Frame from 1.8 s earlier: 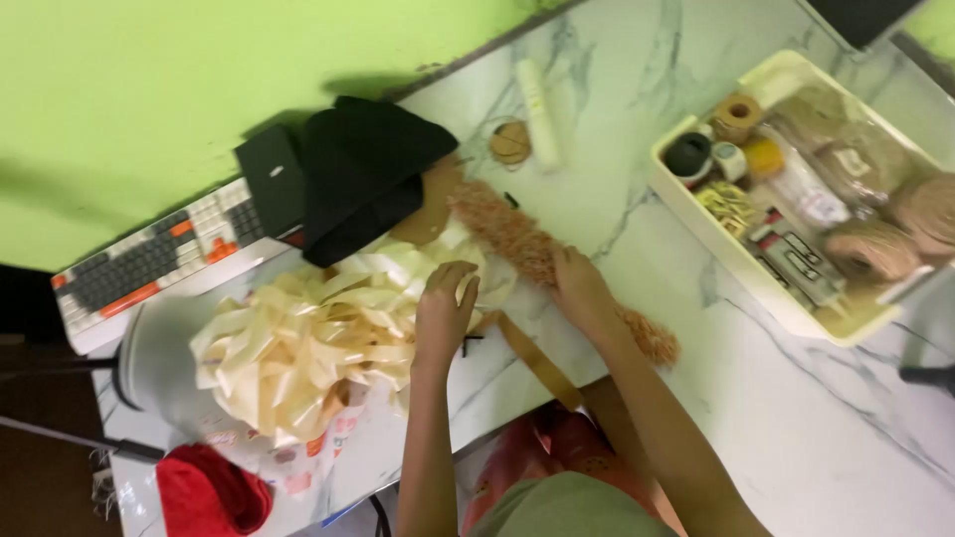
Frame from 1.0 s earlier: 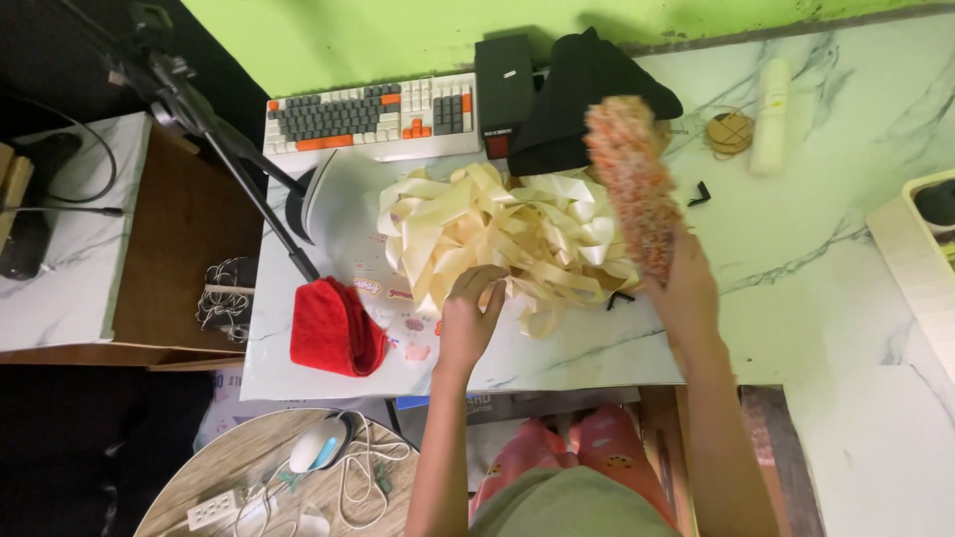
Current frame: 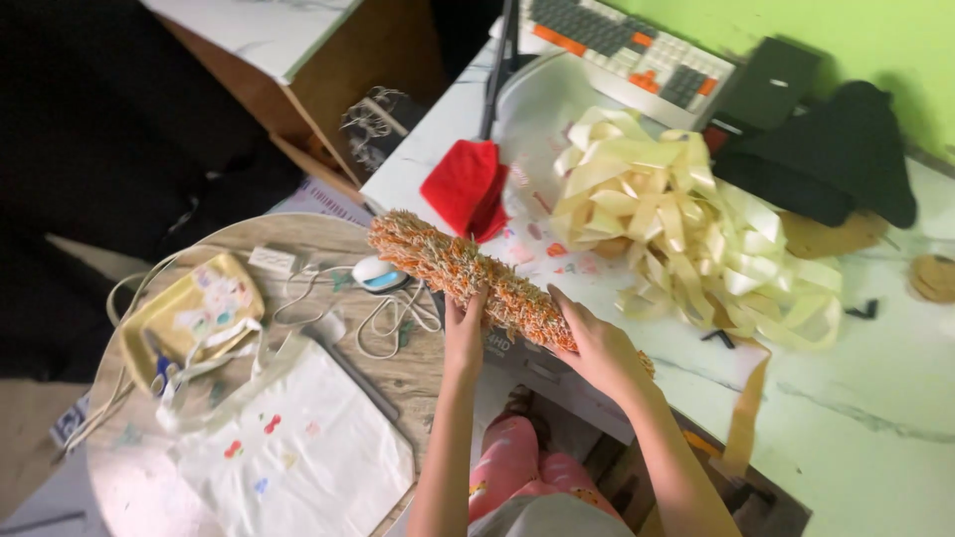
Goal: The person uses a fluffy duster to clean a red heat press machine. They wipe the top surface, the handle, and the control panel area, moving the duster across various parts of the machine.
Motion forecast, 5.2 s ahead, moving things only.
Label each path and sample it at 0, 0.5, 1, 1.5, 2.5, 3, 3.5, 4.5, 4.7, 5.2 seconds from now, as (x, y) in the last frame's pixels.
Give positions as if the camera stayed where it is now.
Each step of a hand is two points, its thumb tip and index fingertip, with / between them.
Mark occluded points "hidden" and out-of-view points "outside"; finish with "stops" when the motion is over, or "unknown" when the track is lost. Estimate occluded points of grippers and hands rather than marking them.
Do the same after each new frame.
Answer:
orange and white fluffy duster: (500, 295) (455, 303) (358, 369) (252, 487) outside (0, 410) outside (144, 134) (183, 104) (284, 51)
left hand: (479, 290)/(469, 276) (446, 339)/(445, 319) (373, 393)/(372, 384) (304, 479)/(269, 483) outside outside outside (117, 143)/(127, 146) (156, 103)/(166, 105) outside
right hand: (554, 349)/(557, 286) (493, 330)/(500, 323) (400, 394)/(398, 366) (331, 511)/(276, 467) outside/(64, 525) (7, 435)/(27, 402) outside/(27, 305) (136, 161)/(150, 148) (175, 120)/(188, 116) (268, 56)/(281, 66)

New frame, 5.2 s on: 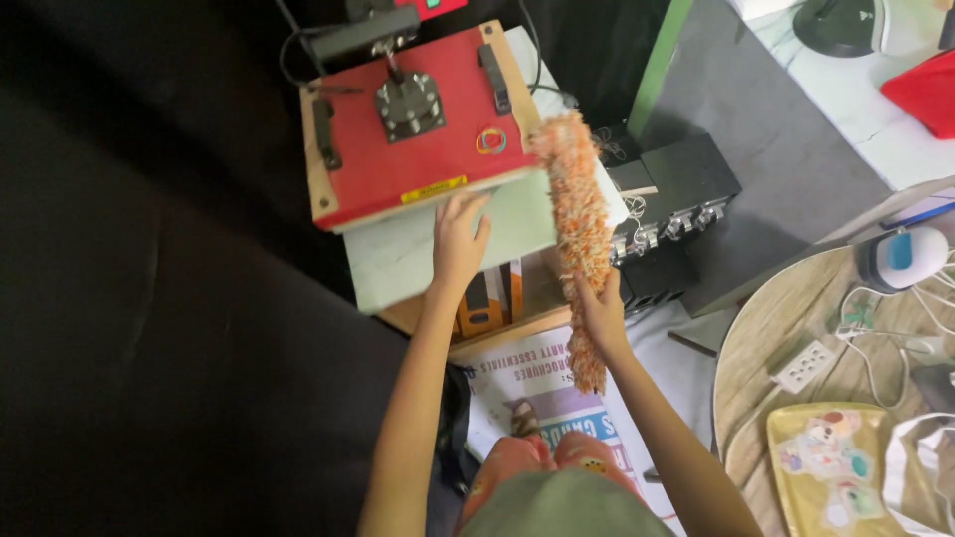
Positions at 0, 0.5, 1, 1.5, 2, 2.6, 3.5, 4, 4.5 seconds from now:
orange and white fluffy duster: (582, 251) (543, 175) (557, 146) stops
red heat press machine: (415, 116) (415, 116) (415, 116) (415, 116) (415, 116) (415, 116) (424, 79) (439, 83) (431, 97)
bunch of colored rubber bands: (491, 142) (491, 134) (619, 186) (773, 312) (819, 324) (829, 374) stops
left hand: (487, 218)/(486, 197) (494, 153)/(486, 142) (613, 194)/(607, 185) (756, 308)/(759, 302) (768, 309)/(775, 296) (597, 200)/(598, 184) (353, 184)/(341, 205) (370, 179)/(378, 186) (362, 199)/(377, 197)
right hand: (577, 275)/(589, 274) (534, 212)/(549, 179) (608, 203)/(612, 187) (768, 319)/(770, 322) (785, 325)/(827, 321) (598, 207)/(602, 171) (533, 120)/(545, 123) (546, 123)/(558, 130) (538, 132)/(551, 136)

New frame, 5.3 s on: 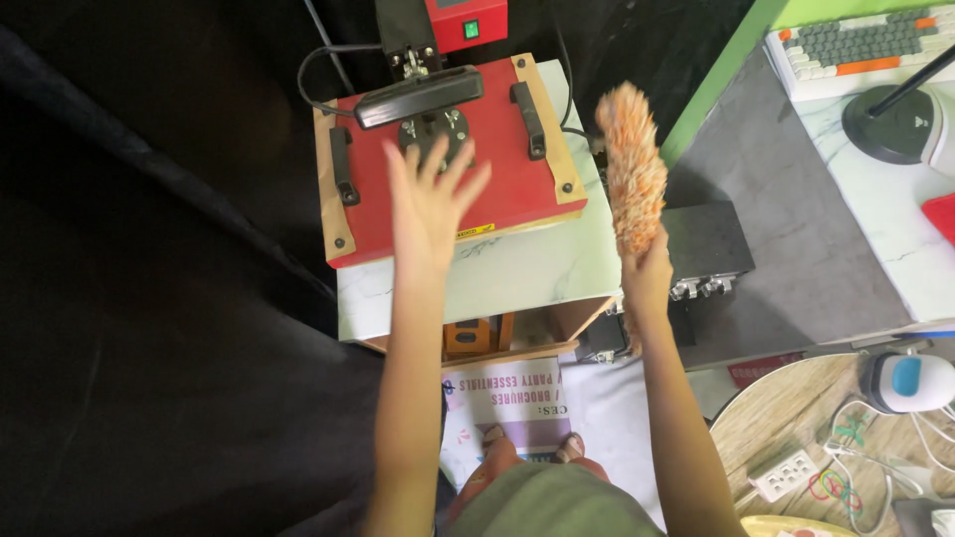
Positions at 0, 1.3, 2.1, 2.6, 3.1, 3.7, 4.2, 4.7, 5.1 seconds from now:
orange and white fluffy duster: (636, 216) (570, 174) (550, 70) outside outside outside outside outside outside
red heat press machine: (440, 146) (415, 160) (416, 171) (454, 128) (525, 94) (530, 51) (520, 66) (503, 67) (501, 66)
left hand: (384, 154)/(413, 144) (411, 155)/(391, 106) (398, 138)/(407, 116) (414, 122)/(350, 103) (485, 108)/(401, 27) (482, 65)/outside (464, 77)/outside (457, 69)/outside (458, 71)/outside
right hand: (624, 246)/(653, 219) (578, 249)/(599, 195) (573, 87)/(573, 57) outside outside outside outside outside outside

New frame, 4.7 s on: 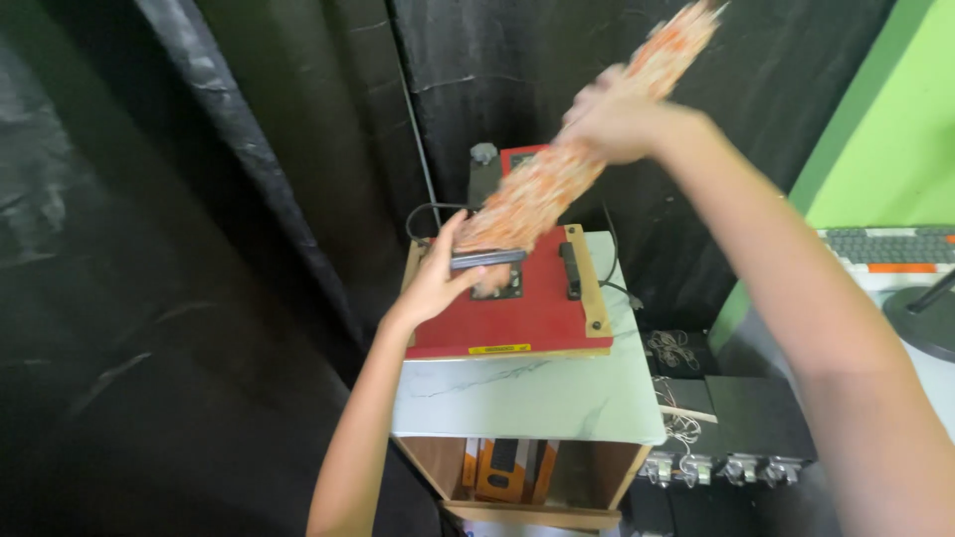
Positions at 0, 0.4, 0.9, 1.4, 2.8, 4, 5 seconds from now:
orange and white fluffy duster: (585, 149) (552, 146) (562, 206) (555, 259) (596, 231) (589, 209) (576, 183)
red heat press machine: (500, 277) (499, 276) (490, 282) (502, 294) (505, 303) stops
left hand: (482, 269)/(461, 211) (484, 270)/(440, 198) (470, 254)/(453, 227) (461, 254)/(471, 224) (450, 256)/(446, 246) (445, 259)/(442, 245) (455, 256)/(454, 239)
right hand: (594, 157)/(567, 152) (558, 170)/(524, 160) (579, 226)/(559, 199) (595, 274)/(599, 270) (602, 241)/(587, 225) (593, 212)/(572, 203) (592, 179)/(574, 183)

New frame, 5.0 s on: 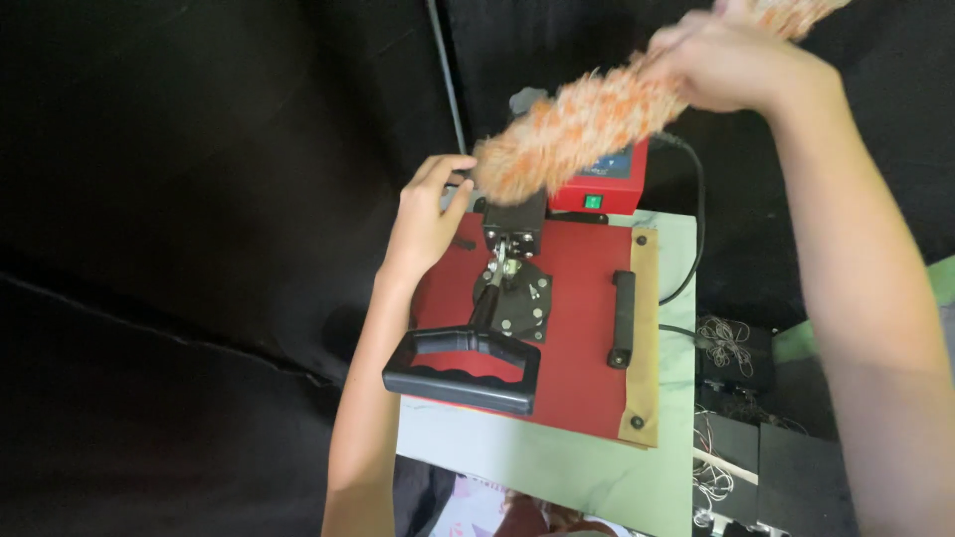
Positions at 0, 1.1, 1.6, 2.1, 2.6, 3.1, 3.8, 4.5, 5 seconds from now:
orange and white fluffy duster: (649, 92) (786, 102) (626, 107) (699, 89) (746, 165) (610, 178) (593, 143) (610, 106) (463, 69)
left hand: (467, 184)/(469, 160) (492, 160)/(491, 135) (524, 101)/(503, 66) (530, 88)/(511, 47) (526, 95)/(530, 67) (505, 108)/(519, 72) (507, 105)/(515, 63) (501, 118)/(517, 79) (450, 33)/(452, 7)
right hand: (673, 90)/(645, 92) (731, 103)/(719, 84) (650, 124)/(644, 103) (698, 90)/(695, 75) (706, 150)/(720, 141) (573, 171)/(595, 162) (570, 135)/(580, 135) (599, 104)/(602, 101) (482, 94)/(476, 63)

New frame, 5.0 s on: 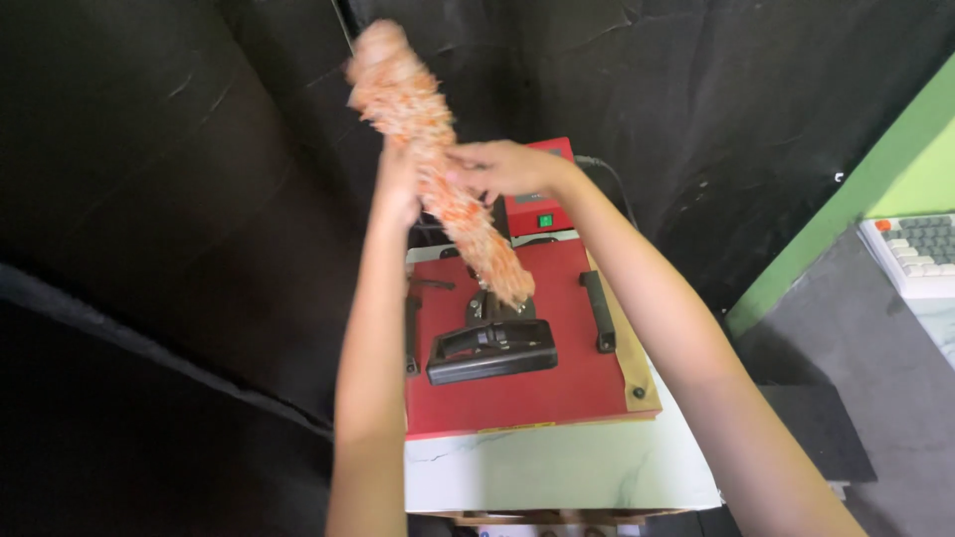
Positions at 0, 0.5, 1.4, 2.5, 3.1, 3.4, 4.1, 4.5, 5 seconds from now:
orange and white fluffy duster: (433, 161) (423, 196) (441, 264) (431, 280) (445, 155) (473, 112) (575, 176) (580, 141) (598, 112)
left hand: (418, 136)/(418, 117) (430, 165)/(436, 157) (471, 229)/(480, 208) (458, 241)/(462, 217) (439, 120)/(414, 93) (453, 77)/(414, 56) (438, 183)/(451, 184) (440, 192)/(447, 189) (440, 195)/(440, 181)
right hand: (452, 177)/(443, 156) (535, 173)/(525, 155) (522, 210)/(523, 198) (513, 211)/(512, 198) (474, 163)/(475, 133) (467, 133)/(468, 79) (580, 177)/(573, 171) (579, 146)/(580, 135) (589, 121)/(582, 119)

